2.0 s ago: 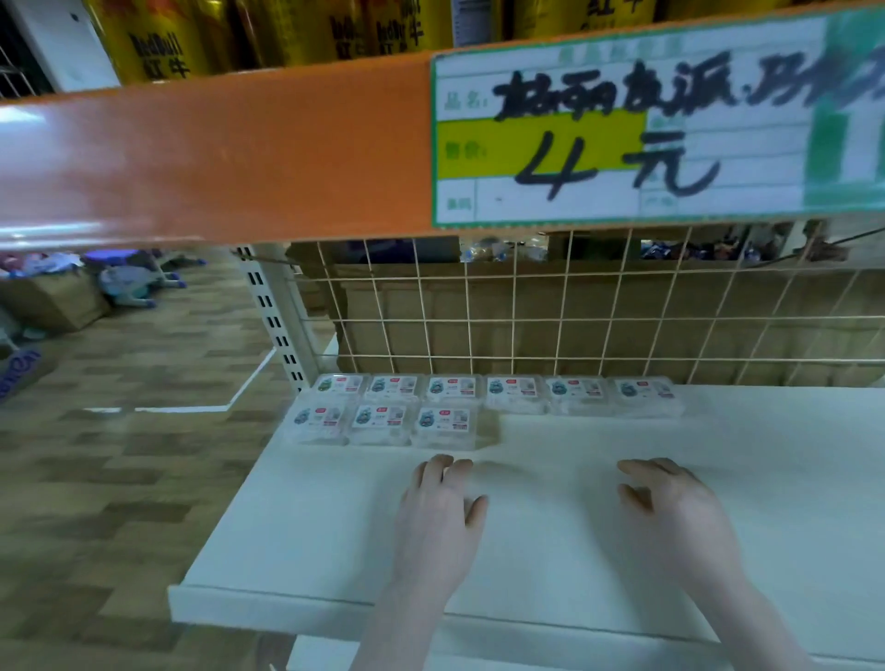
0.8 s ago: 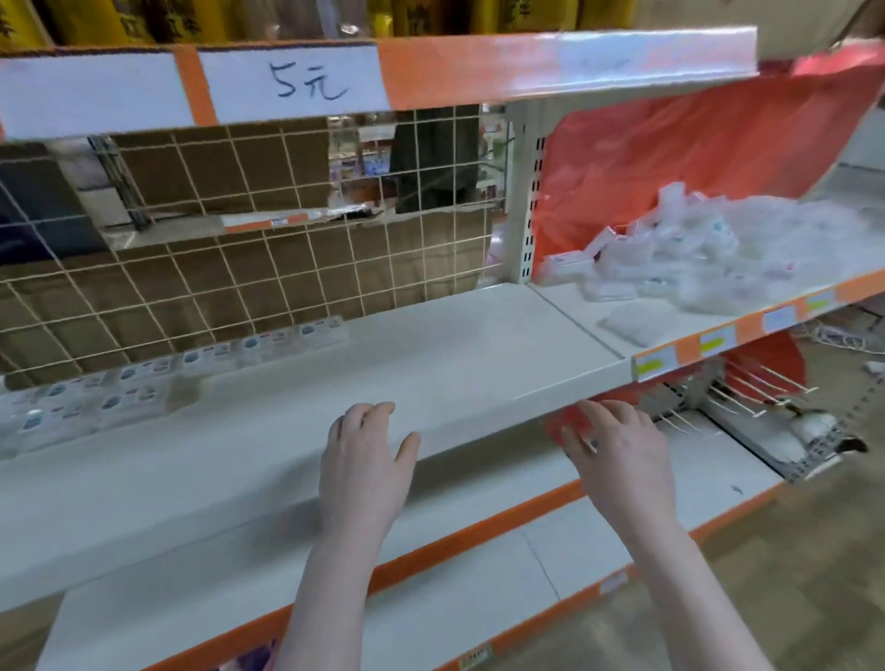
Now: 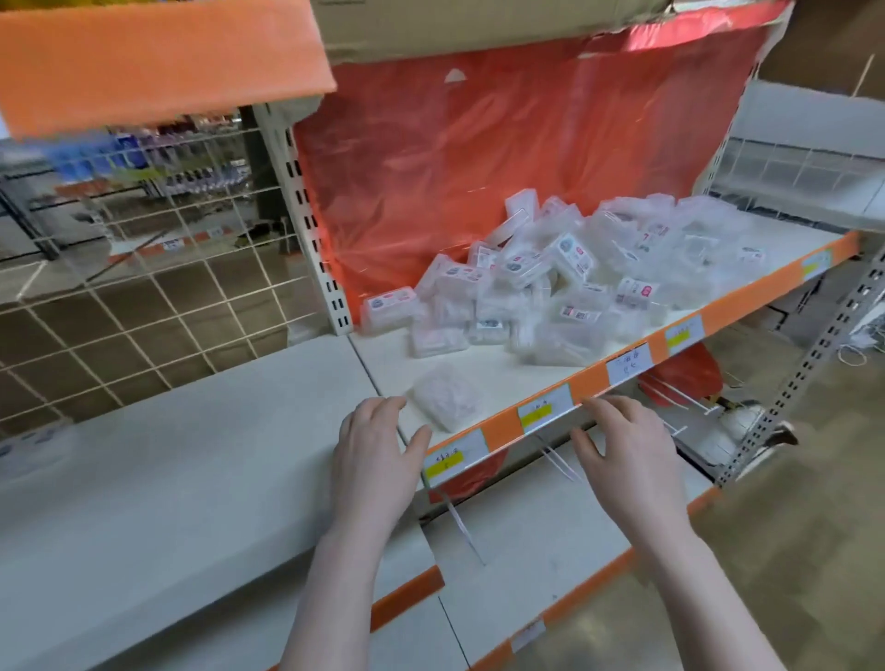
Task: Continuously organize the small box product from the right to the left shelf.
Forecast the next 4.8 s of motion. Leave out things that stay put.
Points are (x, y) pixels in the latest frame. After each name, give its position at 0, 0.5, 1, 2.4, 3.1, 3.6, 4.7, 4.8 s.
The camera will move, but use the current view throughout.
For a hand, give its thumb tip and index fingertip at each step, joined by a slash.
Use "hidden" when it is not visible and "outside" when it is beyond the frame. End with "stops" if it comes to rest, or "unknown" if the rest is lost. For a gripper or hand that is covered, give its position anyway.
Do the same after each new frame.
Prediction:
small clear floss box: (588, 297) (588, 297) (588, 297) (605, 267) (636, 261) (628, 261) (410, 409) (370, 441)
small clear floss box: (523, 267) (523, 267) (523, 267) (523, 267) (528, 263) (520, 262) (214, 543) (153, 598)
left hand: (420, 418)/(401, 388) (479, 333)/(463, 313) (534, 324)/(507, 309) (515, 276)/(488, 261) (543, 273)/(519, 262) (523, 276)/(505, 238) (224, 587)/(184, 508) (165, 646)/(123, 561)
right hand: (579, 431)/(586, 405) (619, 342)/(627, 319) (649, 303)/(630, 276) (620, 280)/(599, 240) (644, 280)/(637, 241) (641, 283)/(628, 244) (437, 431)/(409, 377) (401, 461)/(371, 405)

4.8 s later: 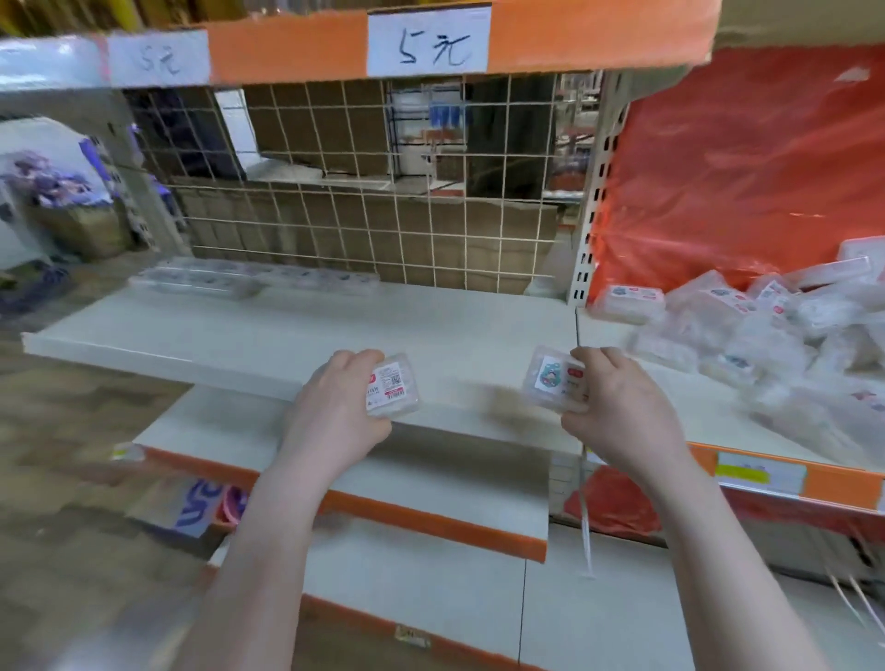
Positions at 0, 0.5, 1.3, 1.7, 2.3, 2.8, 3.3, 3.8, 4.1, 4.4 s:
small clear floss box: (559, 380) (414, 360) (286, 292) (251, 280) (252, 289) stops
small clear floss box: (386, 387) (258, 378) (177, 301) (143, 292) (136, 289) (141, 290) (154, 288) (195, 288) (240, 279) (279, 278)
left hand: (380, 417)/(383, 357) (261, 402)/(255, 341) (174, 316)/(172, 277) (140, 305)/(148, 269) (132, 301)/(145, 268) (136, 302)/(151, 269) (148, 300)/(163, 268) (188, 298)/(205, 264) (233, 287)/(253, 256) (270, 286)/(293, 256)
right hand: (573, 413)/(572, 358) (421, 381)/(421, 331) (290, 296)/(293, 267) (247, 286)/(259, 257) (243, 292)/(257, 272) (253, 293)/(259, 275) (248, 287)/(263, 272) (307, 305)/(323, 297) (333, 315)/(346, 310) (353, 313)/(366, 305)

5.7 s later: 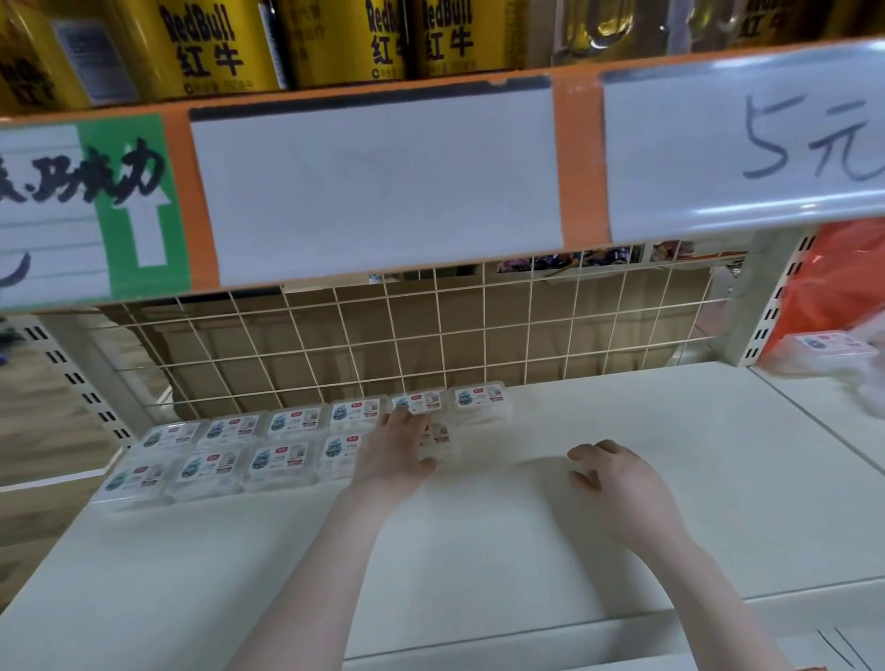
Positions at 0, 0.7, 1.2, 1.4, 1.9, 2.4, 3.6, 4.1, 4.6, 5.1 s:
left hand: (435, 452)/(429, 413) (485, 494)/(461, 456) (572, 584)/(532, 517) (648, 614)/(604, 536) outside outside outside outside outside outside
right hand: (574, 463)/(567, 444) (680, 483)/(670, 466) (881, 624)/(870, 582) outside outside outside outside outside outside outside

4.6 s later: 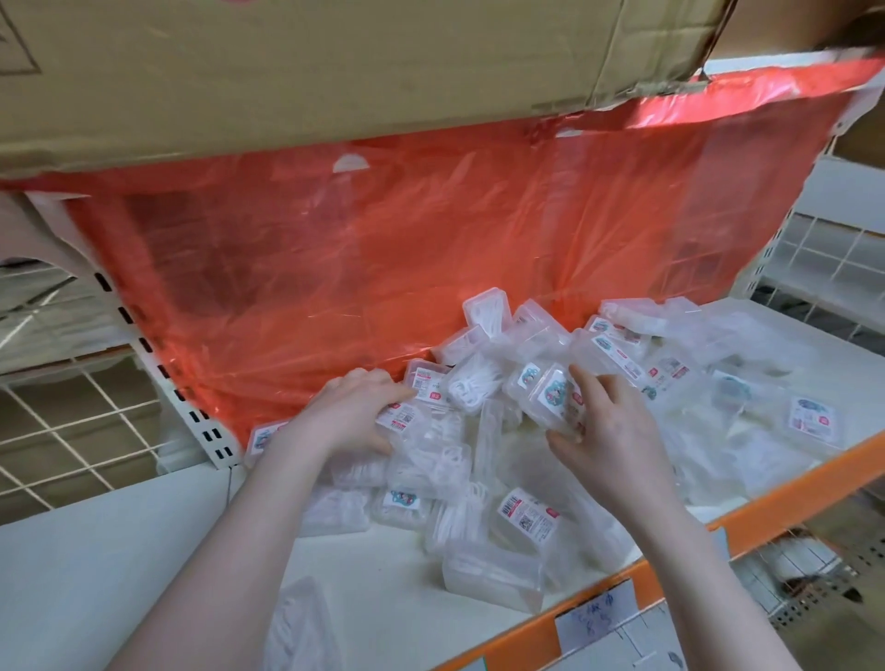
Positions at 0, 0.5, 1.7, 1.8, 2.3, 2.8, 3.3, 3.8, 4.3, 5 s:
small clear floss box: (559, 398) (540, 403) (198, 661) outside outside outside outside outside outside outside
small clear floss box: (400, 419) (387, 415) outside outside outside outside outside outside outside outside
left hand: (396, 441)/(422, 386) (396, 429)/(406, 361) outside outside outside outside outside outside outside outside
right hand: (561, 442)/(570, 385) (555, 451)/(551, 386) outside/(226, 610) outside outside outside outside outside outside outside

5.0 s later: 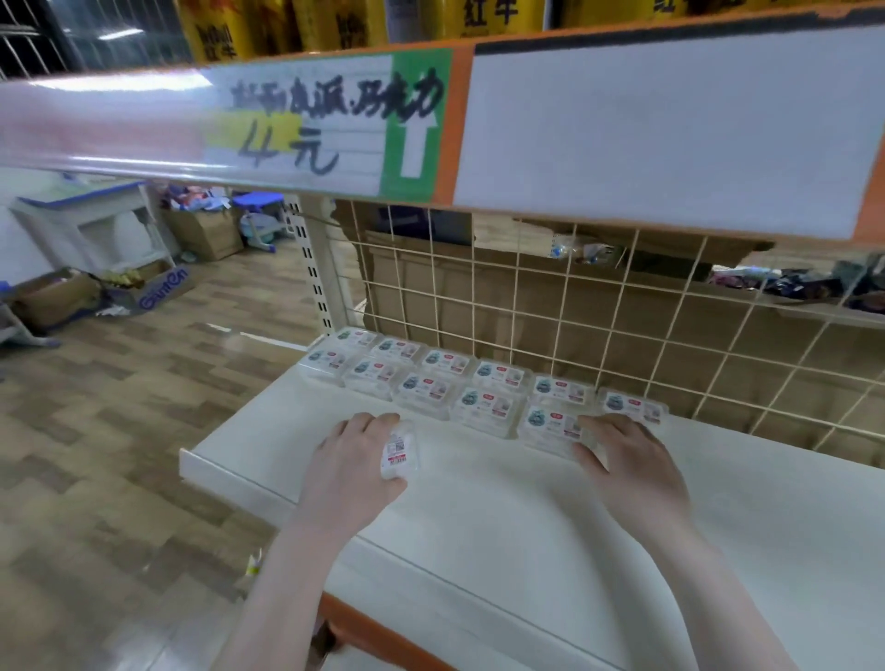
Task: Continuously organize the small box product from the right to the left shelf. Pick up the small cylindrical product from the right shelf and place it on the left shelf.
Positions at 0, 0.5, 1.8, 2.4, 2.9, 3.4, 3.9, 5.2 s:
small clear floss box: (393, 452) (285, 423) (282, 394) (274, 385) (290, 382) (279, 378) (269, 381) hidden
left hand: (405, 468)/(399, 403) (300, 437)/(315, 381) (297, 441)/(304, 409) (278, 395)/(299, 394) (294, 393)/(310, 384) (296, 405)/(304, 388) (331, 421)/(341, 392) outside
right hand: (576, 434)/(577, 409) (458, 458)/(465, 430) (391, 447)/(402, 423) (390, 462)/(397, 440) (393, 462)/(399, 440) (406, 458)/(419, 438) (497, 512)/(513, 494) unknown

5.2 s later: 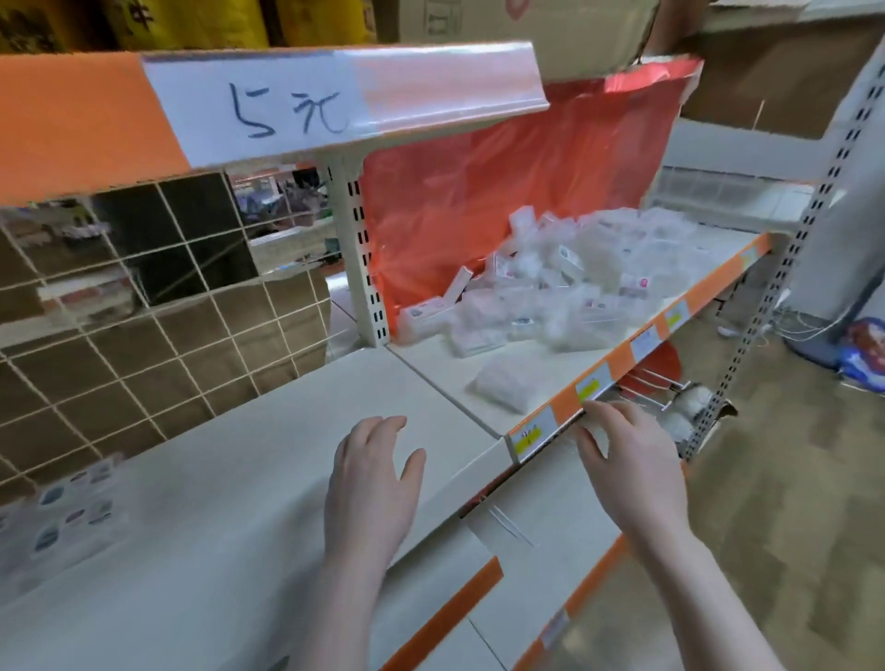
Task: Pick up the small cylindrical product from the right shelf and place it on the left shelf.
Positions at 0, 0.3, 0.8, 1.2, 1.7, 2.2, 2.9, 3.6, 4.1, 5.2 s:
small clear cylindrical container: (637, 288) (637, 288) (637, 288) (637, 288) (636, 291) (659, 280) (672, 280) stops
small clear cylindrical container: hidden (603, 313) (603, 313) (603, 313) (603, 313) (603, 313) (617, 307) (620, 308) (629, 300) (621, 275)
left hand: (413, 437)/(400, 404) (459, 352)/(449, 328) (534, 310)/(519, 293) (585, 294)/(564, 281) (587, 289)/(563, 278) (603, 286)/(578, 281) (636, 299)/(603, 286) (635, 291)/(592, 288) (656, 299)/(595, 267) (633, 287)/(610, 256)
right hand: (584, 436)/(587, 412) (601, 367)/(608, 346) (655, 292)/(651, 281) (656, 290)/(653, 272) (649, 312)/(652, 283) (664, 291)/(662, 263) (676, 290)/(675, 262) (676, 292)/(673, 263) (676, 293)/(675, 266) (675, 285)/(672, 258)

